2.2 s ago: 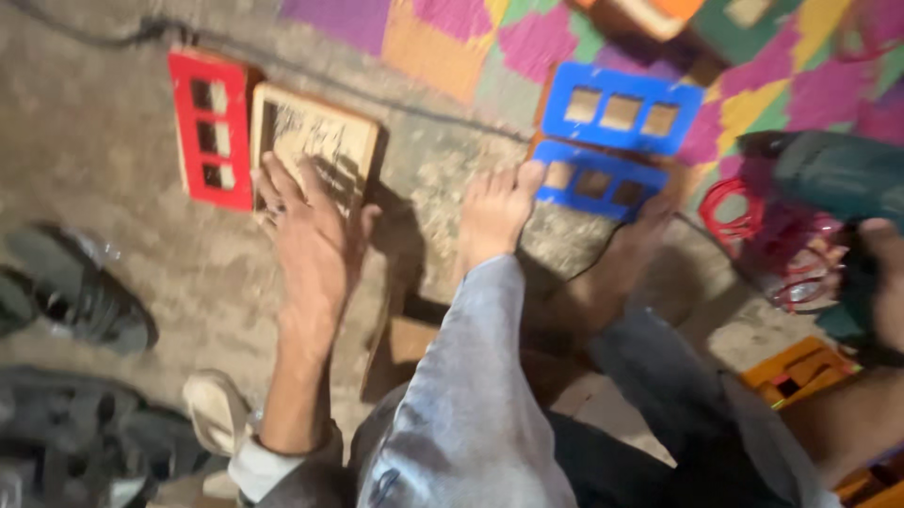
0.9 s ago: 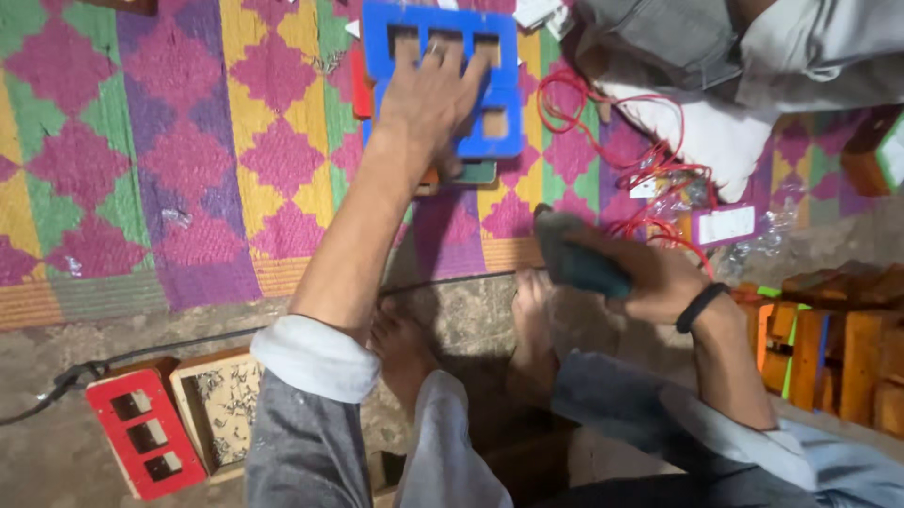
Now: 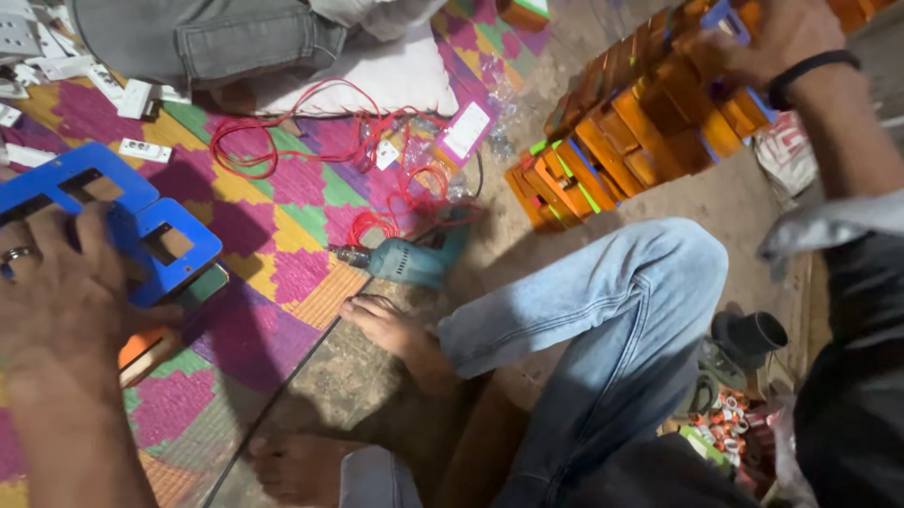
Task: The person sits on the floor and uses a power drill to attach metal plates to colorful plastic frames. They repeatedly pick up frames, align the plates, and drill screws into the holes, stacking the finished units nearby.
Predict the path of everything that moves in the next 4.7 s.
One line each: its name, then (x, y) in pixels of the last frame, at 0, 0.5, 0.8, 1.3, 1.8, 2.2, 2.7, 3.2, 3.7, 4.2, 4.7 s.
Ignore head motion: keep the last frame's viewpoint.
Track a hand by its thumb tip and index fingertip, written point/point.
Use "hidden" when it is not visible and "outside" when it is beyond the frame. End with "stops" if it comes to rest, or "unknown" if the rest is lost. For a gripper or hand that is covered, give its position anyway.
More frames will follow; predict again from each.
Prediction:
teal power drill: (410, 260) (410, 260) (410, 260) (410, 260) (410, 260) (420, 251) (348, 184) (326, 218) (353, 219) (361, 230) (322, 247)
pair of blue three-window frames: (92, 240) (78, 277) stops
blue three-window frame: hidden hidden (452, 150) (248, 346) (253, 328) (257, 332) (248, 342) (248, 342) (248, 342) (249, 336) (262, 336)
blue three-window frame: hidden hidden (507, 195) (301, 381) (304, 354) (307, 359) (291, 374) (264, 401) (264, 401) (288, 376) (307, 369)
tangled red cord: (370, 169) (370, 169) (370, 169) (370, 169) (370, 169) (370, 169) (370, 169) (434, 186) (331, 173) stops
left hand: (177, 319)/(90, 214) (306, 421)/(275, 365) (343, 417)/(298, 374) (289, 403)/(263, 359) (293, 372)/(271, 328) (299, 387)/(275, 340) (351, 368)/(303, 331) (313, 233)/(297, 200) (342, 223)/(329, 203) (322, 357)/(288, 309) (338, 336)/(296, 311)

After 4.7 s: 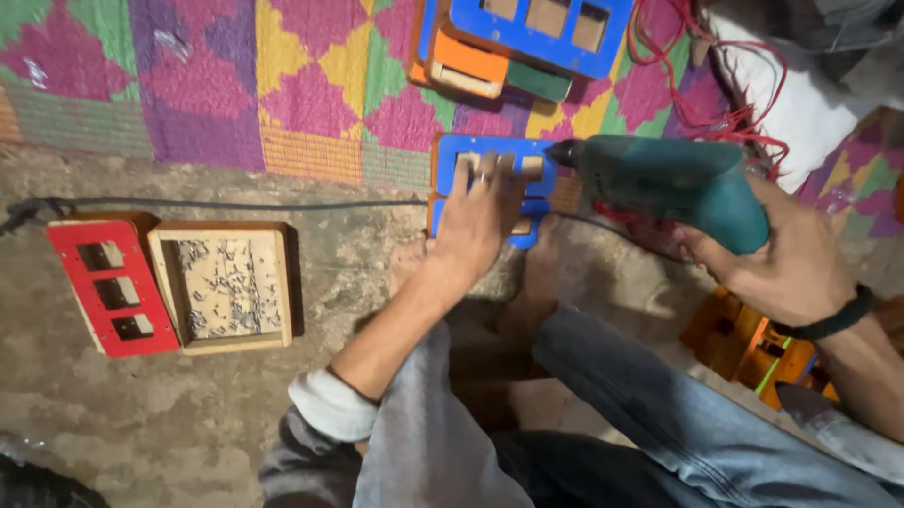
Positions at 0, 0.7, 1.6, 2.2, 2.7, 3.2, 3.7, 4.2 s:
teal power drill: (671, 183) (647, 171) (633, 228) (632, 225) (639, 222) (646, 239) (634, 243) (614, 256)
left hand: (513, 225)/(518, 175) (541, 158)/(539, 135) (528, 133)/(518, 126) (527, 174)/(533, 165) (530, 179)/(534, 174) (539, 182)/(536, 167) (526, 155)/(526, 154) (523, 193)/(524, 190)
right hand: (689, 239)/(703, 187) (666, 223)/(675, 176) (672, 275)/(671, 226) (669, 273)/(668, 220) (672, 273)/(677, 215) (687, 289)/(687, 251) (674, 286)/(674, 242) (664, 299)/(664, 235)

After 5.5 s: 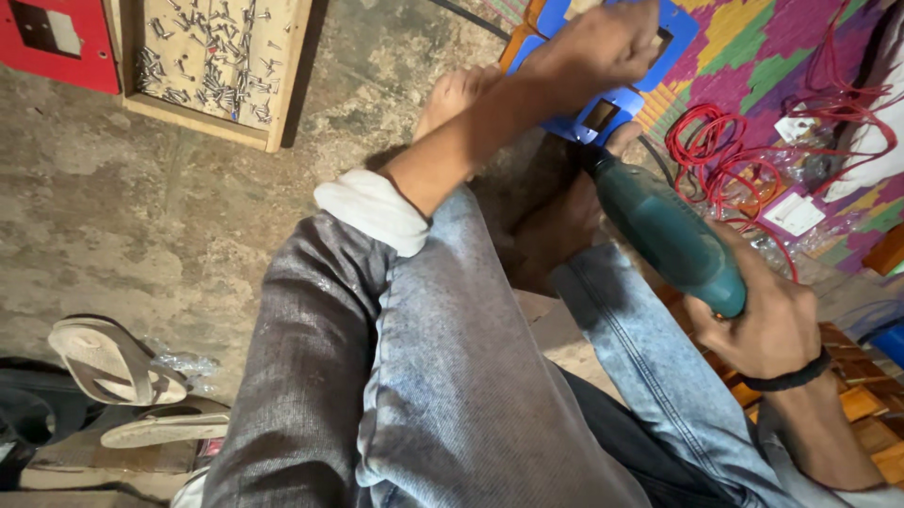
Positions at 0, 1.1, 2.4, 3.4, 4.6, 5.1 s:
teal power drill: (671, 233) (721, 243) (611, 216) (700, 177) (688, 140) (684, 138)
left hand: (651, 48)/(635, 42) (580, 142)/(587, 128) (525, 116)/(528, 89) (533, 130)/(530, 107) (556, 62)/(566, 30) (570, 60)/(573, 34)
right hand: (694, 291)/(717, 220) (745, 311)/(769, 248) (652, 283)/(668, 208) (706, 237)/(760, 163) (697, 207)/(755, 131) (691, 208)/(754, 132)

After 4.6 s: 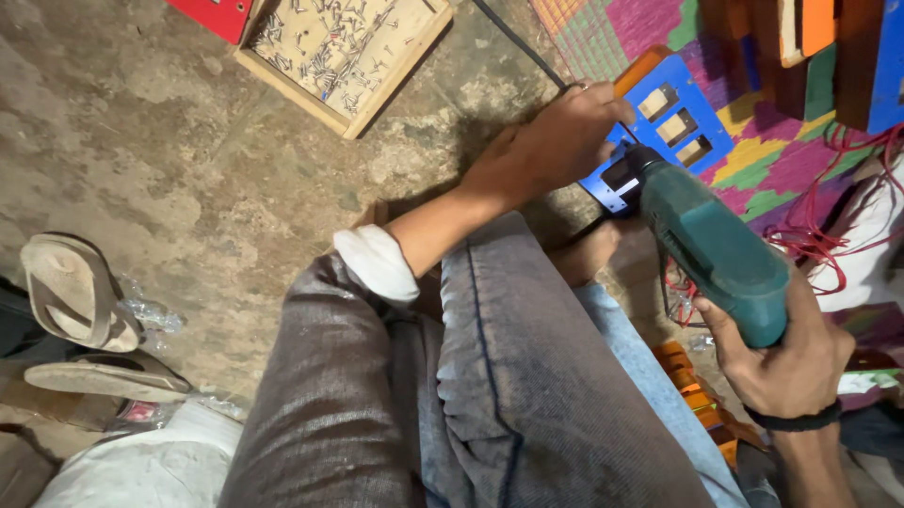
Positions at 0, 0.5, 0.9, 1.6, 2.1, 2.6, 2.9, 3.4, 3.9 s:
teal power drill: (709, 243) (706, 240) (741, 241) (737, 232) (701, 236) (818, 228) (834, 204) (822, 191) (820, 189)
left hand: (608, 145)/(627, 124) (615, 146)/(625, 127) (624, 151)/(618, 142) (618, 85)/(609, 81) (631, 128)/(642, 117) (643, 114)/(643, 113) (635, 129)/(639, 120) (630, 147)/(632, 129) (627, 138)/(634, 127)
right hand: (703, 298)/(763, 252) (699, 298)/(762, 252) (725, 296)/(784, 257) (718, 286)/(782, 244) (700, 293)/(760, 248) (798, 285)/(852, 268) (808, 256)/(870, 236) (799, 245)/(862, 223) (800, 253)/(862, 230)

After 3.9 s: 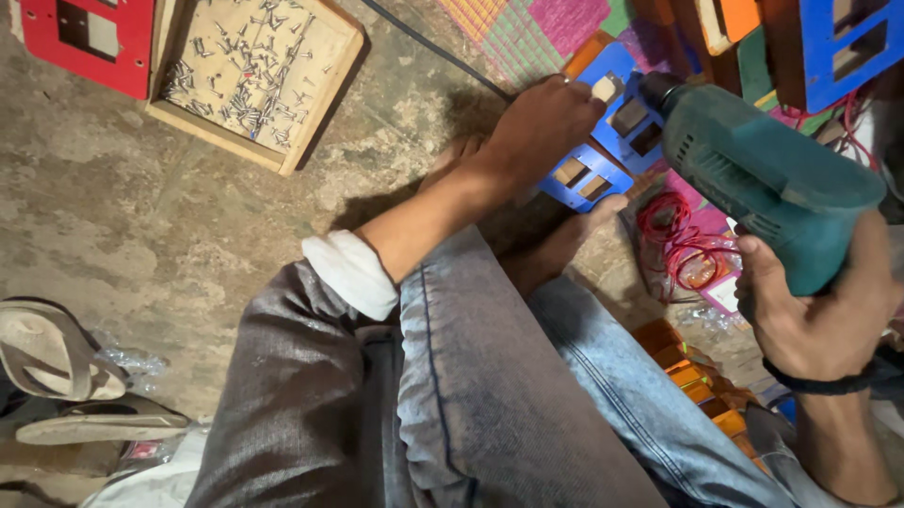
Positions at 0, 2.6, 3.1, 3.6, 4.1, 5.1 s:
teal power drill: (766, 172) (752, 153) (754, 156) (749, 231) (752, 248) (746, 203)
blue three-window frame: (627, 110) (627, 110) (627, 110) (613, 119) (610, 116) (585, 74)
left hand: (579, 129)/(585, 117) (599, 73)/(609, 52) (627, 75)/(640, 56) (606, 77)/(615, 65) (598, 63)/(611, 52) (578, 6)/outside
right hand: (751, 240)/(811, 211) (752, 219)/(746, 258) (760, 229)/(749, 266) (736, 275)/(742, 267) (734, 267)/(788, 245) (725, 230)/(779, 198)

